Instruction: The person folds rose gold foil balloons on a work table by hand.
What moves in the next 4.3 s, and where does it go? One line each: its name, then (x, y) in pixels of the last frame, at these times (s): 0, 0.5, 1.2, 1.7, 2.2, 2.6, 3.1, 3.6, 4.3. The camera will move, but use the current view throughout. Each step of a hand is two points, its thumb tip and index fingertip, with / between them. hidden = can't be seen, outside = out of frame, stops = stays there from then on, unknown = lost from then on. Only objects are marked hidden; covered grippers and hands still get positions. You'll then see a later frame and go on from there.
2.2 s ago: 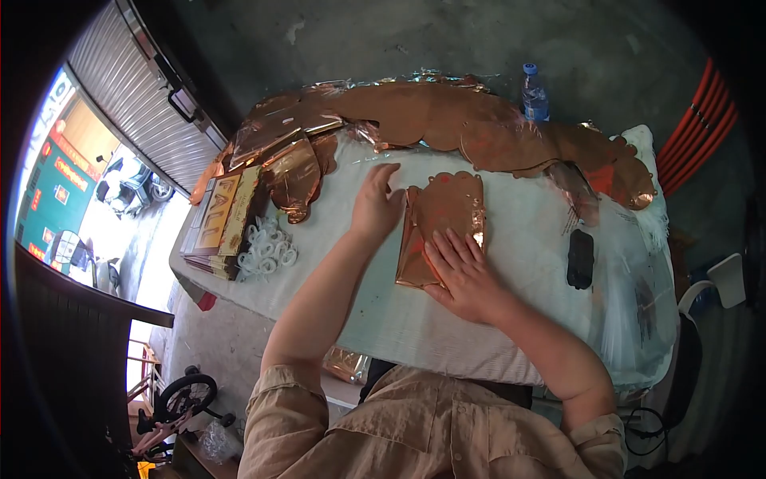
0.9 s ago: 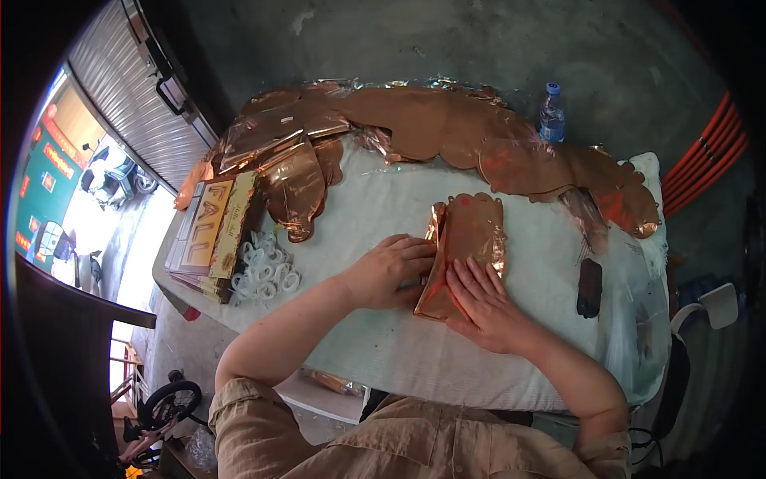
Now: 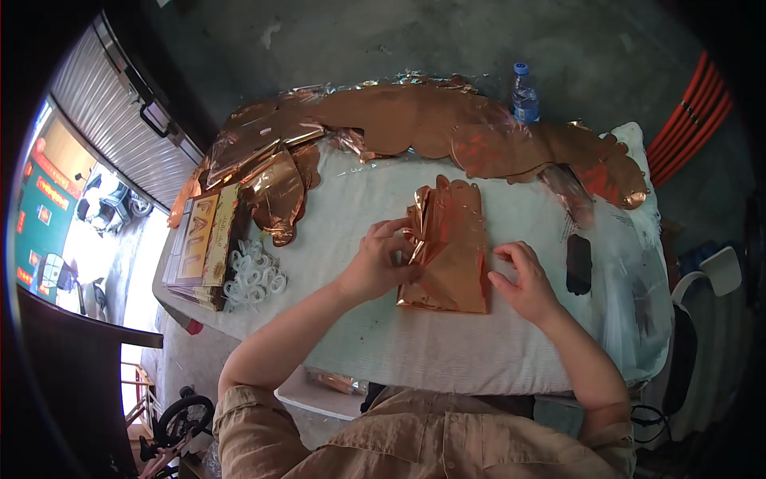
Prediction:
rose gold foil balloon: (448, 247) (457, 320) (439, 293) (434, 290) (416, 300) stops
left hand: (418, 271)/(413, 256) (408, 343)/(417, 340) (399, 267)/(400, 241) (378, 271)/(393, 260) (365, 264)/(375, 258) (361, 263)/(373, 259) (364, 269)/(372, 261) (363, 267)/(371, 259) (348, 267)/(358, 254)
right hand: (493, 275)/(498, 250) (483, 340)/(482, 330) (473, 272)/(461, 255) (440, 276)/(434, 246) (419, 261)/(414, 238) (394, 244)/(389, 224) (393, 249)/(389, 221) (422, 238)/(415, 208) (437, 303)/(439, 252)

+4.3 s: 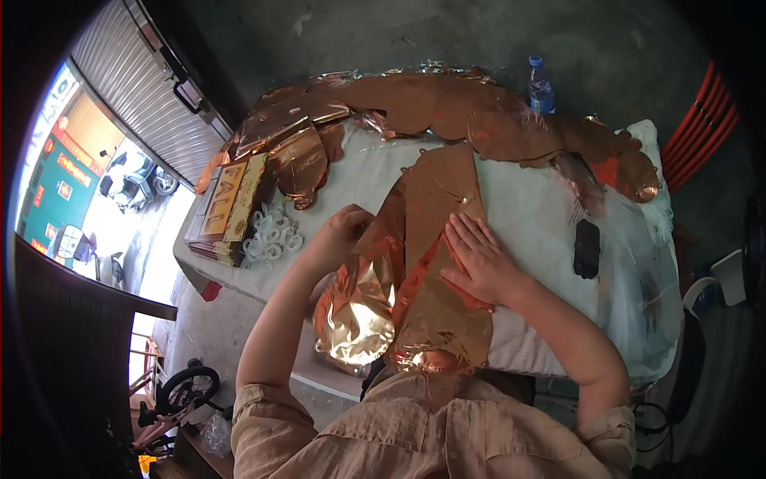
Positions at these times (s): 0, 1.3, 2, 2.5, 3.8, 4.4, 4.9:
rose gold foil balloon: (421, 266) (443, 255) (447, 259) (448, 260) (445, 269) stops
left hand: (362, 230)/(373, 219) (427, 247)/(424, 208) (433, 297)/(443, 251) (441, 323)/(453, 259) (405, 359)/(411, 351) (388, 353)/(404, 335) (394, 353)/(410, 324)
right hand: (444, 271)/(450, 222) (453, 271)/(448, 224) (457, 269)/(448, 229) (465, 266)/(447, 224) unknown

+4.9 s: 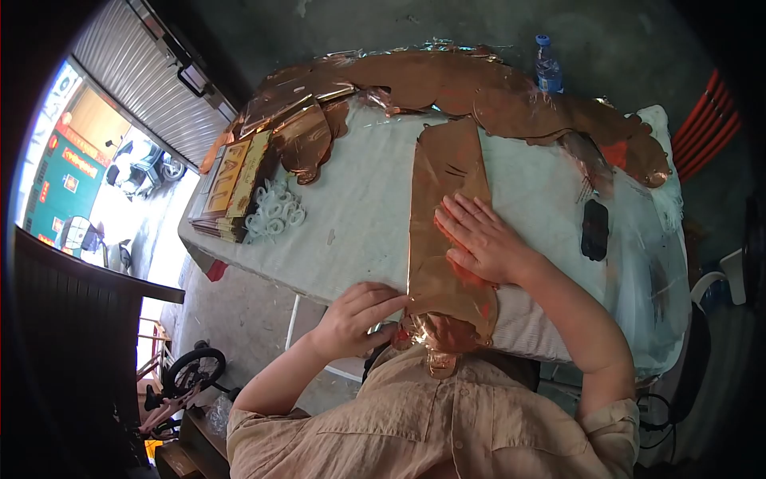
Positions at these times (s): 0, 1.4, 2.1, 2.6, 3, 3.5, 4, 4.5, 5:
rose gold foil balloon: (448, 239) (456, 252) (454, 251) (454, 250) (455, 248) (457, 245) (455, 184) stops
left hand: (394, 329)/(411, 299) (412, 269)/(433, 255) (424, 261)/(442, 247) (423, 261)/(447, 247) (420, 253)/(442, 241) (427, 258)/(445, 247) (433, 225)/(432, 219) (422, 206)/(425, 187) (433, 257)/(446, 226)

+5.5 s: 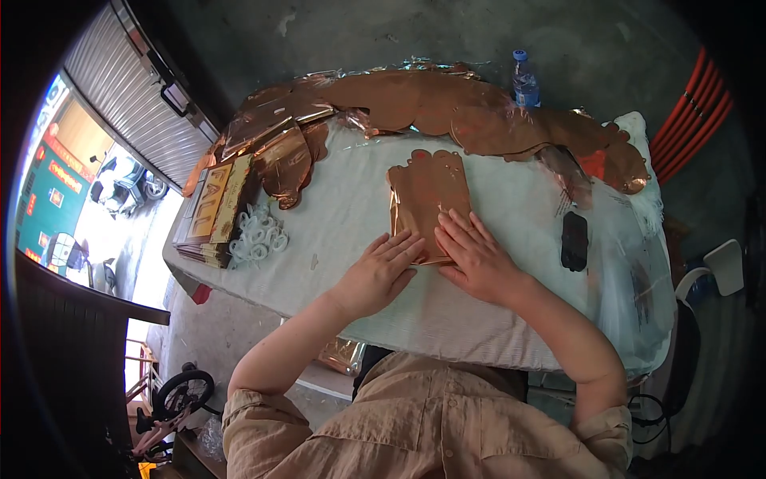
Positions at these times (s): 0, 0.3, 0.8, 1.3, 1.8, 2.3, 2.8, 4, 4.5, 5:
rose gold foil balloon: (431, 210) (431, 210) (433, 211) (429, 211) (431, 209) (432, 209) (432, 206) (437, 208) (436, 217) (446, 237)
left hand: (411, 273)/(422, 241) (410, 269)/(421, 248) (407, 291)/(420, 256) (395, 249)/(406, 227) (393, 231)/(397, 207) (391, 224)/(401, 209) (396, 218)/(403, 202) (404, 230)/(407, 213) (406, 243)/(412, 227) (409, 254)/(415, 234)

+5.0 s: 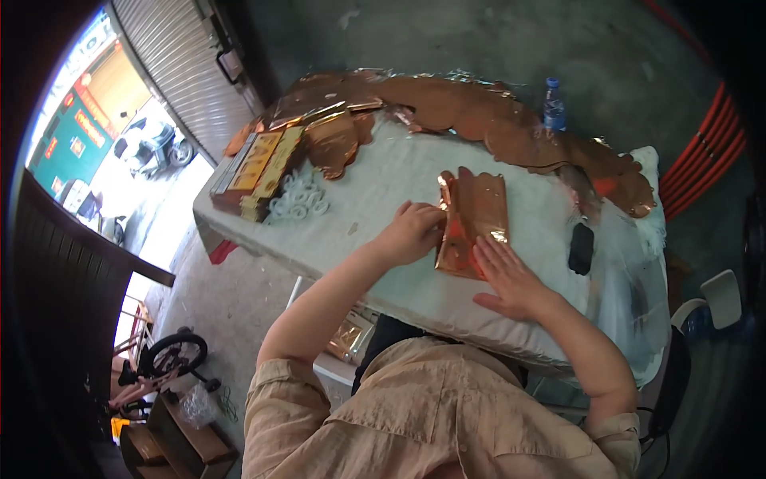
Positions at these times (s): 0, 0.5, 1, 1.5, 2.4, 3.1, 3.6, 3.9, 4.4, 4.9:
left hand: (438, 234)/(445, 218) (447, 228)/(439, 203) (456, 234)/(458, 223) (465, 276)/(477, 238) (465, 275)/(477, 239) unknown

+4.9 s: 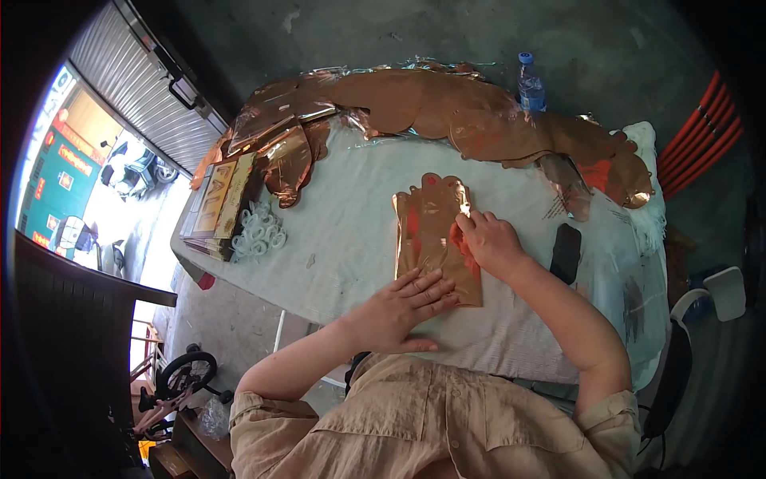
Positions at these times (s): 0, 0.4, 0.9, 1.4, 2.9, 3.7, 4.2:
left hand: (436, 346)/(455, 294) (405, 232)/(394, 227) (413, 212)/(400, 219) (413, 210)/(408, 215) (397, 200)/(393, 199) (393, 254)/(402, 239) (405, 237)/(394, 217)

